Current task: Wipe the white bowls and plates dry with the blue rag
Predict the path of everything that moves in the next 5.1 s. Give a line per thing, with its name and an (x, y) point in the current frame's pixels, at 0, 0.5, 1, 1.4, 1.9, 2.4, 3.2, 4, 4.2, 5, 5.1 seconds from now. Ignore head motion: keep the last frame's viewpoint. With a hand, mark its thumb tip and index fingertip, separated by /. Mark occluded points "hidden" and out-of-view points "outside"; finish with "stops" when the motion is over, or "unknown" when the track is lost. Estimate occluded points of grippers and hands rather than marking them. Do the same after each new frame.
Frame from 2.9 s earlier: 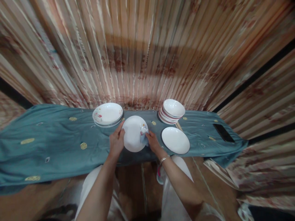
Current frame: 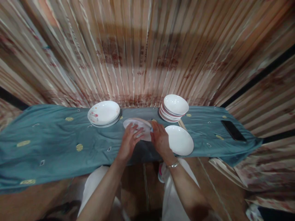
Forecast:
blue rag: hidden (117, 147) (135, 130) (136, 133) (130, 139) (125, 141) (138, 131) (125, 142) (122, 143) (131, 132) (130, 132)
white floral plate: (138, 129) (125, 136) (126, 136) (126, 137) (126, 137) (131, 136) (127, 136) (125, 134) stops
left hand: (132, 129)/(134, 124) (116, 131)/(119, 132) unknown
right hand: (152, 131)/(149, 122) (123, 158)/(115, 151) (135, 132)/(134, 121) (137, 133)/(139, 124) (131, 147)/(130, 133) (127, 138)/(123, 125) (140, 128)/(138, 126) (125, 150)/(121, 138) (124, 151)/(118, 141) (132, 132)/(133, 121) (130, 131)/(131, 120)

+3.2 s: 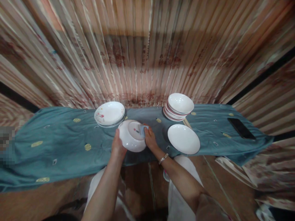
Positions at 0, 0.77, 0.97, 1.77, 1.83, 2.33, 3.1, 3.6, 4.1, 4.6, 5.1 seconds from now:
blue rag: (143, 130) (131, 141) (128, 142) (137, 131) (136, 131) (130, 147) (147, 123) (145, 128) (142, 144) (143, 152) (166, 156)
white floral plate: (133, 136) (130, 134) (131, 134) (132, 133) (132, 133) (135, 131) (144, 132) (136, 135) (133, 130) (143, 129) (151, 137)
right hand: (145, 128)/(143, 125) (132, 149)/(128, 138) (130, 150)/(125, 140) (137, 131)/(138, 120) (136, 131)/(136, 119) (131, 148)/(127, 134) (148, 115)/(141, 114) (147, 122)/(143, 124) (144, 136)/(140, 134) (142, 139)/(142, 147) (164, 140)/(160, 139)

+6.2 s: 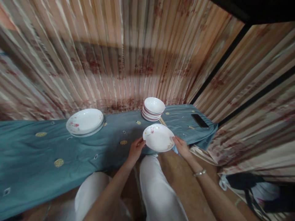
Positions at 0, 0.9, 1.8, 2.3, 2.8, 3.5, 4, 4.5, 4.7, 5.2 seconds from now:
blue rag: (175, 149) (176, 144) (151, 143) (107, 131) (106, 129) (126, 143) (134, 133) (125, 137) (122, 134) (112, 133)
white floral plate: (85, 122) (85, 122) (85, 122) (85, 122) (86, 122) (111, 128) (117, 136) (119, 138) stops
left hand: (146, 141)/(146, 138) (151, 140)/(150, 139) (138, 137)/(137, 132) (92, 136)/(89, 133) (92, 137)/(91, 136) (106, 139)/(105, 140) (107, 140)/(107, 140) unknown
right hand: (172, 137)/(169, 138) (172, 135)/(173, 138) (148, 135)/(146, 137) (104, 124)/(106, 123) (101, 123)/(104, 123) (124, 133)/(123, 135) (133, 129)/(132, 127) (126, 139)/(123, 136) (124, 134)/(121, 130) (113, 138)/(108, 131)

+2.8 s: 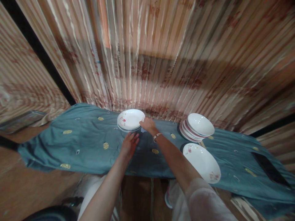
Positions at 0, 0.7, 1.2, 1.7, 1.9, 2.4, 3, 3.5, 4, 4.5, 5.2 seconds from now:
blue rag: (143, 130) (159, 151) (171, 145) (159, 144) (157, 140) (150, 136) (157, 157) (161, 140) (150, 134) (155, 156) (150, 145)
white floral plate: (131, 118) (152, 132) (155, 142) (157, 145) stops
left hand: (133, 133)/(132, 132) (146, 141)/(144, 140) (147, 142)/(144, 141) unknown
right hand: (141, 122)/(142, 123) (160, 140)/(158, 142) (171, 141)/(169, 138) (159, 147)/(157, 143) (158, 141)/(156, 136) (150, 141)/(147, 133) (157, 160)/(154, 158) (162, 143)/(158, 139) (150, 142)/(147, 135) (155, 160)/(153, 161) (150, 150)/(146, 143)

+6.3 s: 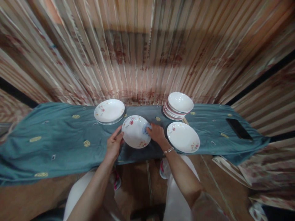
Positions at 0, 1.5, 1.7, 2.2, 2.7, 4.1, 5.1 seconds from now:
blue rag: (146, 128) (128, 130) (129, 135) (143, 148) (146, 132) (152, 142) (130, 122)
white floral plate: (136, 131) (139, 133) (139, 133) (140, 134) (140, 133) (144, 136) (137, 125)
left hand: (126, 131)/(122, 125) (128, 134)/(126, 127) (128, 134)/(126, 128) (128, 133)/(126, 127) (129, 133)/(126, 127) (136, 139)/(136, 133) (124, 128)/(124, 129)
right hand: (148, 127)/(151, 127) (130, 129)/(126, 124) (131, 134)/(125, 132) (142, 147)/(138, 147) (147, 132)/(142, 130) (147, 147)/(146, 143) (127, 131)/(124, 119)

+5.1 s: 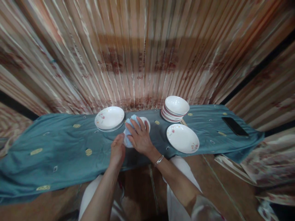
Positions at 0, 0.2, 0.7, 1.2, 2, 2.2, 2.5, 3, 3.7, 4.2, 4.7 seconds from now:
blue rag: (130, 128) (132, 124) (142, 130) (152, 124) (144, 124) (135, 128) (123, 133) (135, 129) (141, 128) (144, 131) (139, 132)
white floral plate: (137, 130) (132, 133) (130, 133) (136, 133) (139, 138) (135, 139) (136, 135) (131, 137) (132, 136) (134, 136) (129, 138)
left hand: (125, 134)/(125, 135) (123, 133)/(124, 132) (116, 135)/(119, 133) (120, 134)/(128, 131) (129, 135)/(130, 136) (127, 136)/(128, 137) (123, 137)/(123, 135) (120, 137)/(119, 138) (121, 137)/(119, 140) (122, 135)/(121, 137) (118, 138)/(120, 137)
right hand: (128, 137)/(125, 125) (131, 127)/(130, 117) (145, 123)/(141, 123) (151, 118)/(152, 125) (144, 120)/(145, 126) (135, 127)/(132, 120) (121, 143)/(117, 132) (136, 130)/(136, 120) (142, 125)/(141, 119) (146, 126)/(144, 120) (136, 141)/(139, 129)

